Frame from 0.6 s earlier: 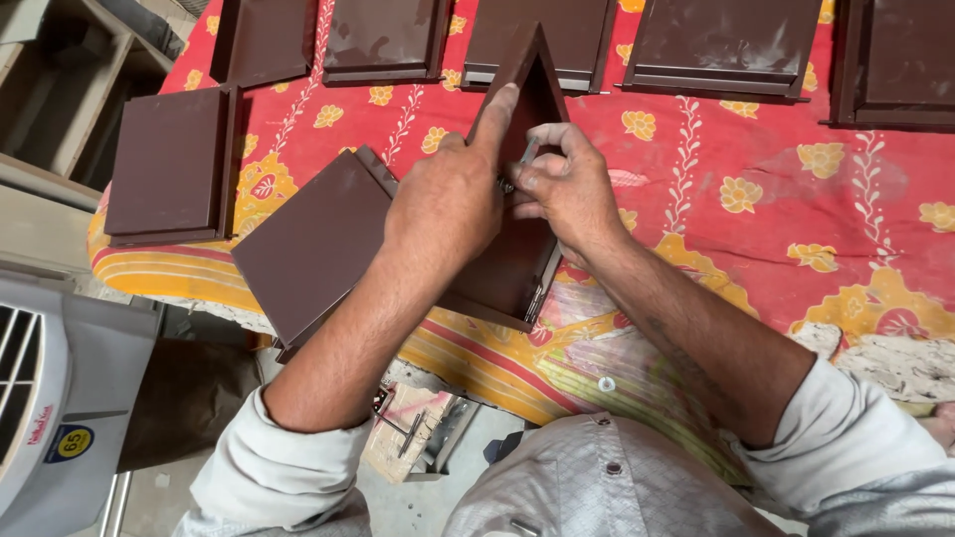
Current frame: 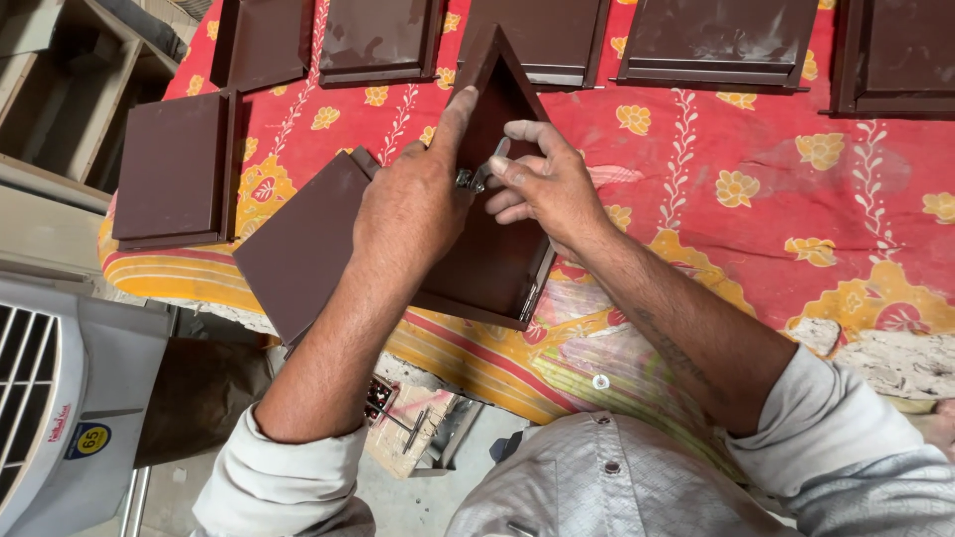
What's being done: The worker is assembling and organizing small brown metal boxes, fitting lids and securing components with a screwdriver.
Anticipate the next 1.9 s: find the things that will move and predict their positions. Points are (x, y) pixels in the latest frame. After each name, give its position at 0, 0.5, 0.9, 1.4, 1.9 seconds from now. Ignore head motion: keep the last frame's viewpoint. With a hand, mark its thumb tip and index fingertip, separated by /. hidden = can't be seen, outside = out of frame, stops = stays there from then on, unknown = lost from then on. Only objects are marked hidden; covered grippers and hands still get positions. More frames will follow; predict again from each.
red-handled screwdriver: hidden (709, 307) (706, 310) (622, 268) (618, 273)
right hand: (498, 164)/(508, 132) (643, 234)/(654, 232) (745, 362)/(767, 338) (690, 317)/(689, 272) (692, 323)/(689, 278)

